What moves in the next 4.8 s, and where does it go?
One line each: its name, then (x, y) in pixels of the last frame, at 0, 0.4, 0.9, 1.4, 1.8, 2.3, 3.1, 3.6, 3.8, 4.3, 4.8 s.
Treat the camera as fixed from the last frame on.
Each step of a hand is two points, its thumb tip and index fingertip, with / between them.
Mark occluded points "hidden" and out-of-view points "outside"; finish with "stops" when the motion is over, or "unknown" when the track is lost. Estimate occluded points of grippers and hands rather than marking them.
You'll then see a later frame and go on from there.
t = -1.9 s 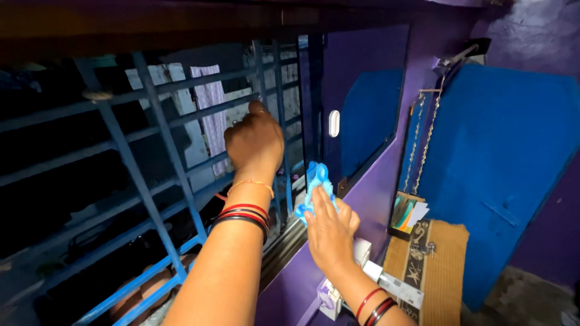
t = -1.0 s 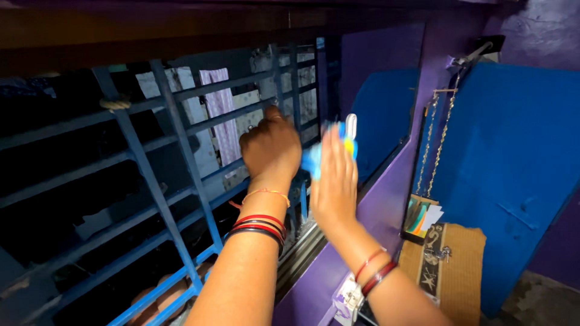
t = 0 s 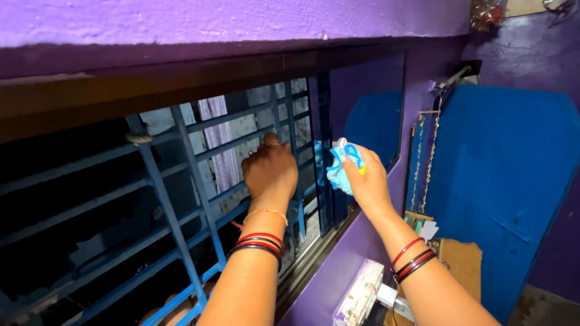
blue cleaning cloth: (343, 168) (345, 171) (325, 199) (350, 202) (342, 208) (340, 202) (342, 196) (380, 216) (367, 210) (356, 204) (363, 192)
dark sliding glass window pane: (364, 127) (364, 132) (323, 147) (258, 194) (230, 187) (208, 197) (217, 188) stops
dark sliding glass window pane: hidden hidden hidden (367, 126) (367, 126) (367, 126) (367, 126) (367, 126) (367, 126) (361, 121) (354, 123)
left hand: (288, 144)/(272, 145) (311, 150)/(270, 147) (313, 165)/(263, 125) (224, 201)/(217, 155) (154, 229)/(164, 175) (135, 257)/(152, 193) (326, 261)/(337, 218) (343, 248)/(354, 223) (346, 254)/(357, 227) (351, 251)/(356, 217) (347, 251)/(353, 218)
right hand: (348, 159)/(352, 147) (347, 164)/(346, 150) (304, 196)/(302, 173) (354, 194)/(367, 173) (347, 197)/(355, 180) (340, 191)/(338, 179) (346, 187)/(346, 170) (381, 198)/(387, 187) (366, 191)/(371, 173) (354, 189)/(352, 170) (365, 178)/(375, 160)

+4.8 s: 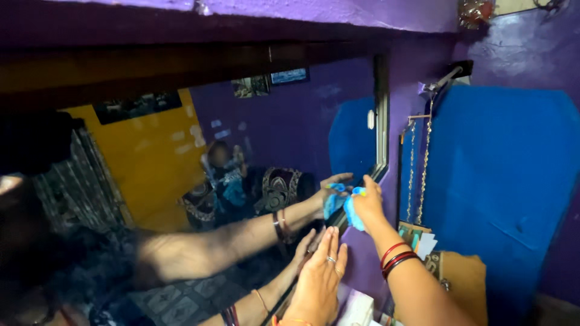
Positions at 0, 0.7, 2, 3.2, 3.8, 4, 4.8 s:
blue cleaning cloth: (354, 209) (360, 196) (346, 213) (359, 257) (324, 215) (323, 211) (332, 217)
dark sliding glass window pane: (343, 136) (330, 140) (312, 148) (280, 169) (264, 165) stops
left hand: (337, 284)/(342, 244) (333, 278)/(335, 248) (355, 307)/(349, 238) (361, 293)/(349, 222) (326, 271)/(336, 235) (326, 265)/(332, 237) (330, 245)/(323, 232)
right hand: (356, 194)/(366, 174) (357, 182)/(367, 161) (353, 196)/(350, 178) (331, 226)/(329, 226) (324, 205)/(328, 198) (325, 204)/(328, 200) (345, 213)/(337, 203)

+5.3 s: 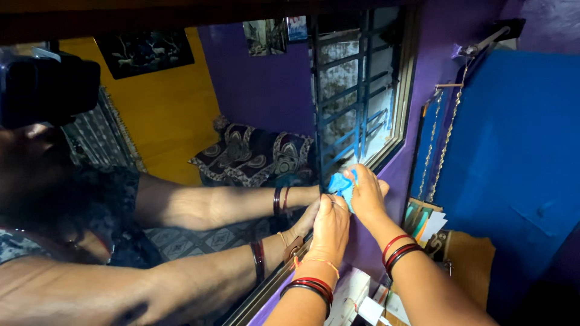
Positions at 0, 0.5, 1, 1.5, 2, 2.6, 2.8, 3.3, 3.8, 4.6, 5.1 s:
blue cleaning cloth: (342, 186) (340, 185) (345, 166) (316, 138) (326, 132) (336, 125) (335, 117) (342, 118) (348, 119) (346, 111) (344, 105)
left hand: (339, 214)/(330, 199) (340, 215)/(330, 198) (344, 214)/(330, 194) (340, 217)/(331, 194) (344, 167)/(343, 140) (324, 151)/(318, 124) (332, 141)/(325, 121) (333, 130)/(328, 125) (327, 124)/(322, 100) (329, 119)/(325, 83) (332, 120)/(329, 89)
right hand: (358, 186)/(350, 171) (357, 187)/(349, 171) (355, 167)/(355, 153) (321, 145)/(319, 125) (330, 140)/(328, 124) (347, 127)/(342, 112) (340, 129)/(341, 115) (325, 139)/(332, 126) (332, 126)/(329, 123) (342, 104)/(337, 88) (332, 115)/(324, 111)

